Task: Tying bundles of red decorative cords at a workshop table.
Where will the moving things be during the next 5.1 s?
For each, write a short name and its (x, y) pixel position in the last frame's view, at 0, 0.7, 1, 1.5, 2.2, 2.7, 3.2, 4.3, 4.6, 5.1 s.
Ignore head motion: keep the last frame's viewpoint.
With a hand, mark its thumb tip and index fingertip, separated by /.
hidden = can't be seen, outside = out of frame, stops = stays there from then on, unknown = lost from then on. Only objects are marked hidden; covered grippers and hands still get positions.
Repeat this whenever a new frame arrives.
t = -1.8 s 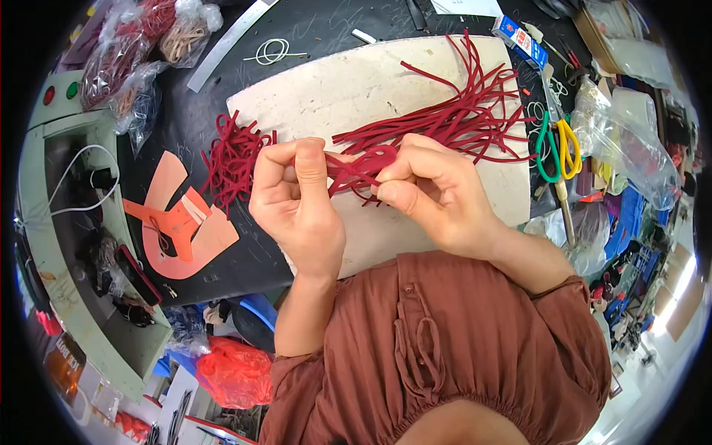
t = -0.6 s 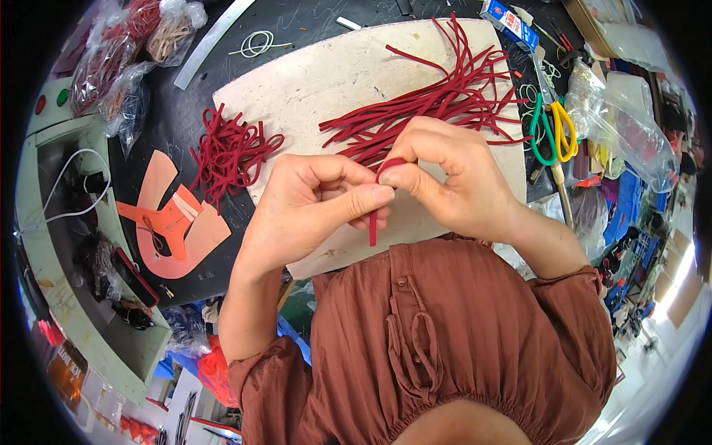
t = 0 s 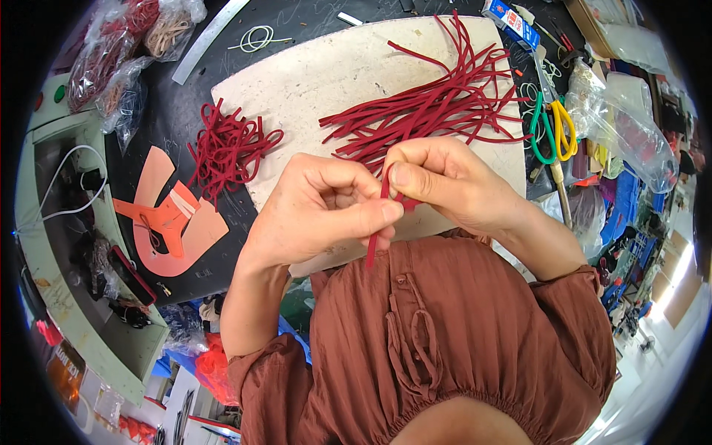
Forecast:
red cord: (385, 200) (371, 155) (364, 160) (308, 186) hidden hidden hidden hidden hidden hidden
red cord: hidden hidden hidden hidden (364, 110) (338, 97) (325, 125) (364, 130) (365, 138) (372, 134)
left hand: (391, 210)/(383, 208) (359, 164)/(357, 141) (346, 157)/(361, 156) (301, 174)/(308, 173) (311, 123)/(323, 103) (296, 124)/(283, 108) (298, 131)/(294, 120) (356, 156)/(348, 123) (358, 162)/(350, 137) (330, 152)/(317, 144)
right hand: (392, 178)/(395, 199) (398, 123)/(373, 142) (380, 138)/(371, 142) (389, 141)/(383, 127) (382, 104)/(371, 109) (380, 100)/(368, 77) (380, 130)/(369, 112) (379, 132)/(372, 130) (379, 137)/(372, 132) (387, 147)/(391, 135)

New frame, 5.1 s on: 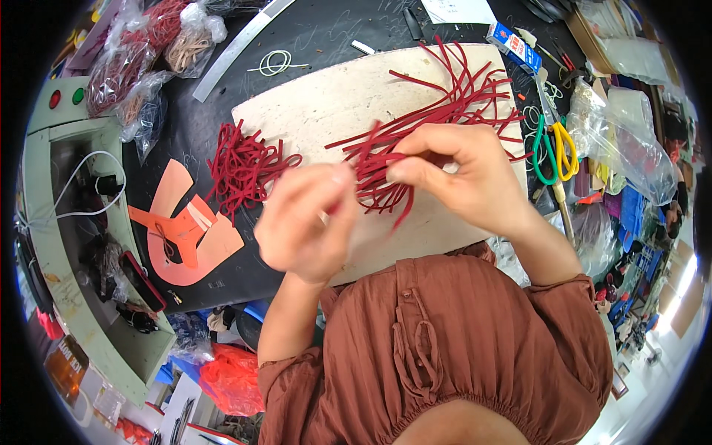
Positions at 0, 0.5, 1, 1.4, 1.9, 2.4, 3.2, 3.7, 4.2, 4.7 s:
red cord: (385, 162) (372, 154) (378, 186) (368, 171) (400, 225) (359, 167) (391, 219) (376, 167) (375, 163) (376, 180)
left hand: (347, 177)/(337, 171) (368, 177)/(353, 155) (374, 187)/(378, 176) (342, 183)/(347, 162) (380, 208)/(387, 198) (317, 174)/(333, 156) (378, 214)/(387, 208) (348, 165)/(363, 154) (360, 162)/(366, 154) (378, 190)/(376, 173)
right hand: (398, 174)/(402, 163) (390, 158)/(404, 141) (409, 145)/(397, 133) (381, 162)/(373, 149) (403, 150)/(375, 157) (388, 206)/(365, 191) (408, 162)/(380, 153) (391, 208)/(375, 197) (393, 201)/(371, 193) (390, 170)/(387, 163)

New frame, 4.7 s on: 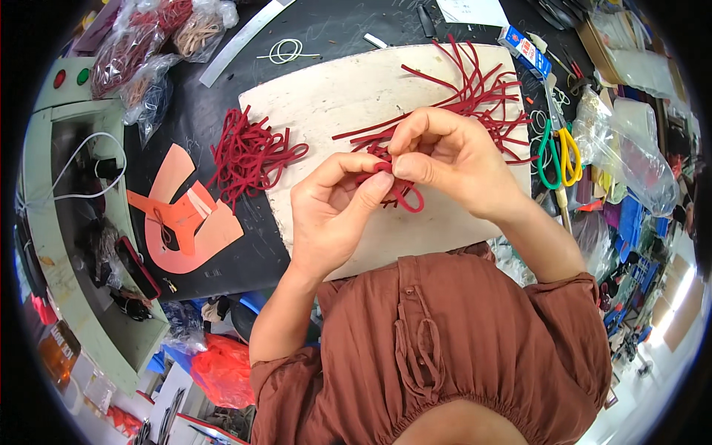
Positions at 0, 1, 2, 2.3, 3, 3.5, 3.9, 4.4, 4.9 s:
red cord: (385, 172) (381, 165) (378, 162) (380, 161) (374, 154) (372, 166) (375, 150) (392, 165) (401, 227)
left hand: (386, 183)/(385, 166) (365, 170)/(365, 162) (368, 172)/(363, 151) (365, 167)/(365, 153) (348, 160)/(355, 148) (338, 147)/(349, 151) (338, 129)/(343, 125) (377, 164)/(383, 156) (404, 231)/(401, 241)
right hand: (400, 162)/(396, 156) (408, 175)/(406, 171) (401, 165)/(389, 164) (409, 148)/(401, 146) (400, 163)/(396, 158) (399, 179)/(403, 180) (408, 159)/(399, 156) (410, 155)/(403, 148) (407, 196)/(407, 221)

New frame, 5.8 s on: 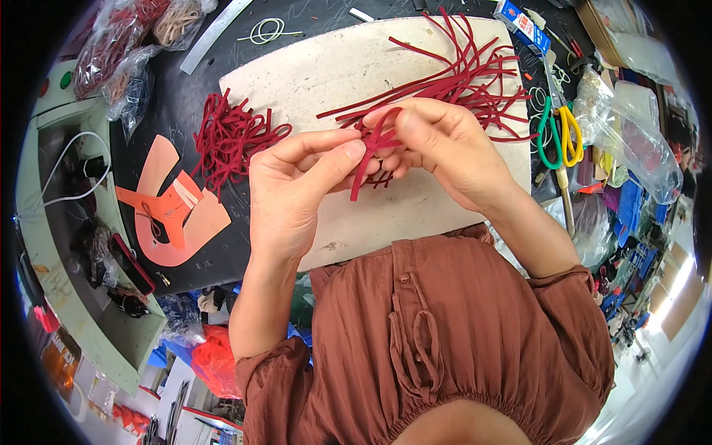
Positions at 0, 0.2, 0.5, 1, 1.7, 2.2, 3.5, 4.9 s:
red cord: (373, 141) (371, 158) (383, 183) (258, 141) hidden hidden hidden hidden
red cord: hidden hidden hidden (379, 100) (347, 109) (352, 101) (363, 115) (373, 146)
left hand: (351, 146)/(359, 137) (366, 156)/(375, 155) (381, 183)/(382, 186) (249, 155)/(249, 144) (319, 125)/(305, 109) (332, 114)/(311, 99) (351, 143)/(344, 119) (379, 159)/(378, 139)
right hand: (389, 129)/(377, 137) (386, 140)/(378, 139) (384, 162)/(391, 176) (391, 100)/(393, 92) (386, 114)/(381, 95) (368, 114)/(360, 103) (378, 121)/(378, 110) (385, 128)/(382, 120)

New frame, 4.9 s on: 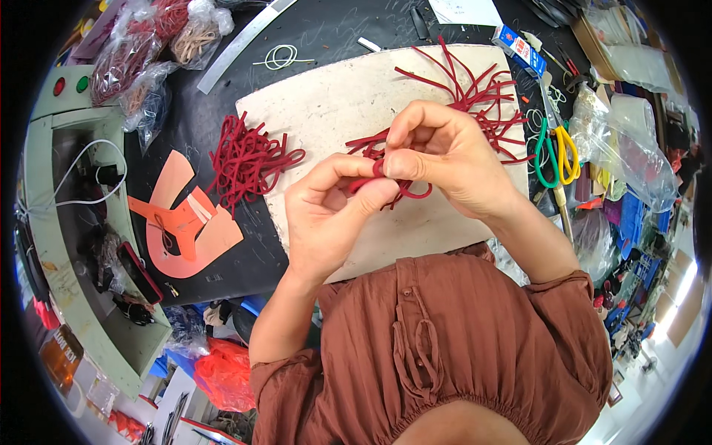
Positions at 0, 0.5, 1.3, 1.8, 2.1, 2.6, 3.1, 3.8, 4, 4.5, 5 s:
red cord: (382, 172) (388, 190) (373, 170) (371, 166) (371, 167) (369, 165) (371, 162) (363, 165) (363, 167) (380, 164) (384, 173)
left hand: (386, 184)/(385, 167) (376, 189)/(373, 174) (351, 178)/(349, 166) (362, 179)/(361, 155) (362, 188)/(360, 156) (354, 171)/(356, 156) (357, 169)/(357, 154) (331, 155)/(344, 155) (322, 152)/(337, 157) (362, 164)/(358, 139) (371, 187)/(369, 161)
right hand: (392, 157)/(389, 149) (397, 172)/(386, 168) (394, 161)/(381, 157) (390, 169)/(382, 167) (391, 165)/(383, 162) (389, 167)/(380, 168) (383, 174)/(376, 166) (386, 175)/(389, 177) (385, 179)/(387, 180) (411, 144)/(400, 142) (409, 151)/(398, 154)

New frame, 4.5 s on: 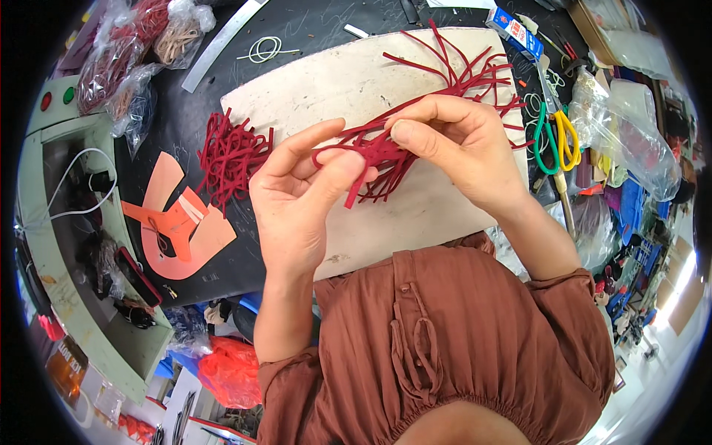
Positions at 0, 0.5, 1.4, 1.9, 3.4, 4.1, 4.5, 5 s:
red cord: (369, 155) (374, 164) (312, 203) hidden hidden hidden hidden hidden
red cord: hidden hidden hidden (364, 151) (370, 145) (357, 138) (345, 142) (352, 147)
left hand: (349, 155)/(344, 128) (361, 179)/(358, 152) (317, 200)/(319, 199) (356, 169)/(351, 148) (355, 161)/(351, 140) (330, 168)/(316, 143) (338, 164)/(324, 136) (343, 164)/(329, 150)
right hand: (401, 131)/(390, 130) (400, 139)/(389, 143) (398, 180)/(386, 163) (380, 152)/(382, 143) (386, 143)/(373, 146) (375, 152)/(378, 141) (367, 139)/(370, 130) (373, 142)/(364, 138)

